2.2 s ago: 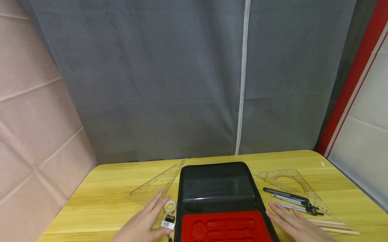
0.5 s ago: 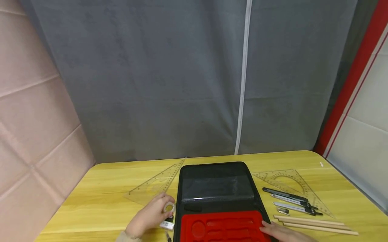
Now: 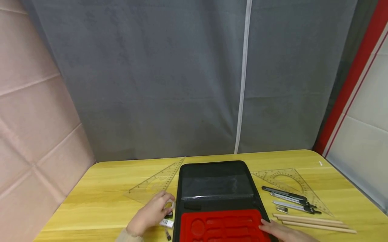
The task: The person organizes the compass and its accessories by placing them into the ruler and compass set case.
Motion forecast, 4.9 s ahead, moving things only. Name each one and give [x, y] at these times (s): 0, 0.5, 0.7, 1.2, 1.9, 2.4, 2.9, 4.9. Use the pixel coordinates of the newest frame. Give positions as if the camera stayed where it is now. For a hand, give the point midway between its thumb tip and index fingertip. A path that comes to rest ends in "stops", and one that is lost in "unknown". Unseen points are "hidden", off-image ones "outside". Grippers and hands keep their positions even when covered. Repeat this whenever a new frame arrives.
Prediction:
small clear tape roll: [169, 206] [171, 203] [174, 204] [185, 213] [198, 226] stops
left hand: [173, 207] [175, 205] [178, 206] [190, 217] [203, 233] [203, 236] [201, 238] [172, 211]
right hand: [267, 240] [267, 239] [267, 239] [267, 238] [268, 240] [267, 240] [267, 239] [263, 233]

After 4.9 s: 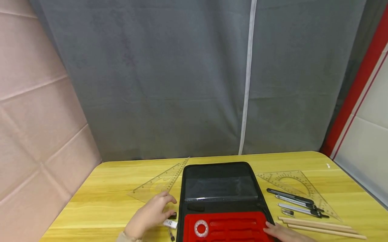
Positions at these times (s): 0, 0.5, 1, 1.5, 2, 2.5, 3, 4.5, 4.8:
black pencil sharpener: [173, 216] [173, 215] [174, 215] [178, 214] [190, 223] [199, 234] [201, 238] hidden hidden
left hand: [175, 211] [175, 217] [176, 217] [181, 219] [194, 230] [202, 240] outside outside outside

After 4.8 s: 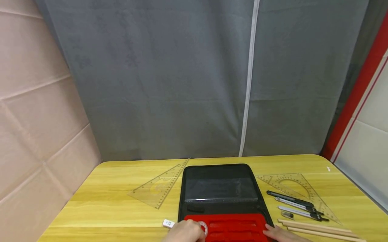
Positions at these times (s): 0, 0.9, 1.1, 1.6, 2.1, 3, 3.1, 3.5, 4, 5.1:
white eraser: [169, 224] [169, 224] [169, 224] [172, 222] [173, 220] [196, 238] [200, 240] outside stops
left hand: outside [179, 223] [175, 224] [172, 228] [171, 224] outside outside outside outside outside

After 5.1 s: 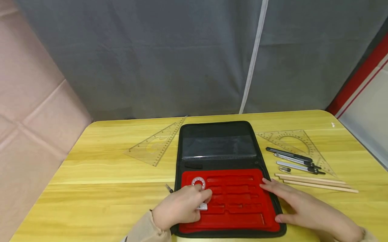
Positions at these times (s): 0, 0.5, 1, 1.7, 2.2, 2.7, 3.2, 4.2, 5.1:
small black compass nib attachment: [170, 189] [170, 189] [170, 189] [170, 188] [170, 191] [201, 198] [220, 205] stops

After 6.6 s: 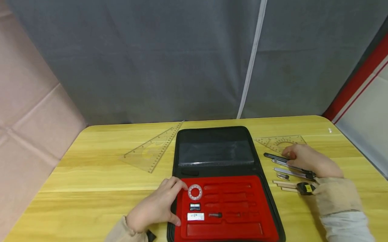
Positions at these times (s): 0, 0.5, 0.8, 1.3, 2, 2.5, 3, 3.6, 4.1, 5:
black utility knife: [285, 160] [287, 160] [288, 158] [277, 158] [240, 177] [228, 187] [227, 188] stops
right hand: [285, 161] [287, 162] [289, 159] [273, 162] [241, 179] [233, 191] [237, 189] [235, 194] [235, 195] [289, 164]

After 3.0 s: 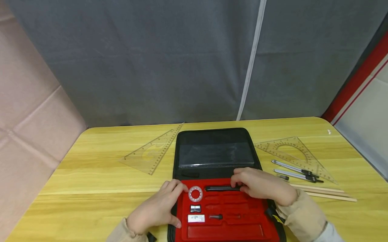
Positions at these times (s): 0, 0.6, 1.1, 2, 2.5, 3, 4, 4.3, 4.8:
silver compass with black head: [295, 169] [295, 169] [295, 169] [295, 169] [290, 168] [290, 168] [256, 174] [244, 182] [231, 195]
right hand: [237, 191] [236, 195] [236, 196] [289, 165] [291, 169] [288, 169] [256, 176] [243, 186] [231, 198]

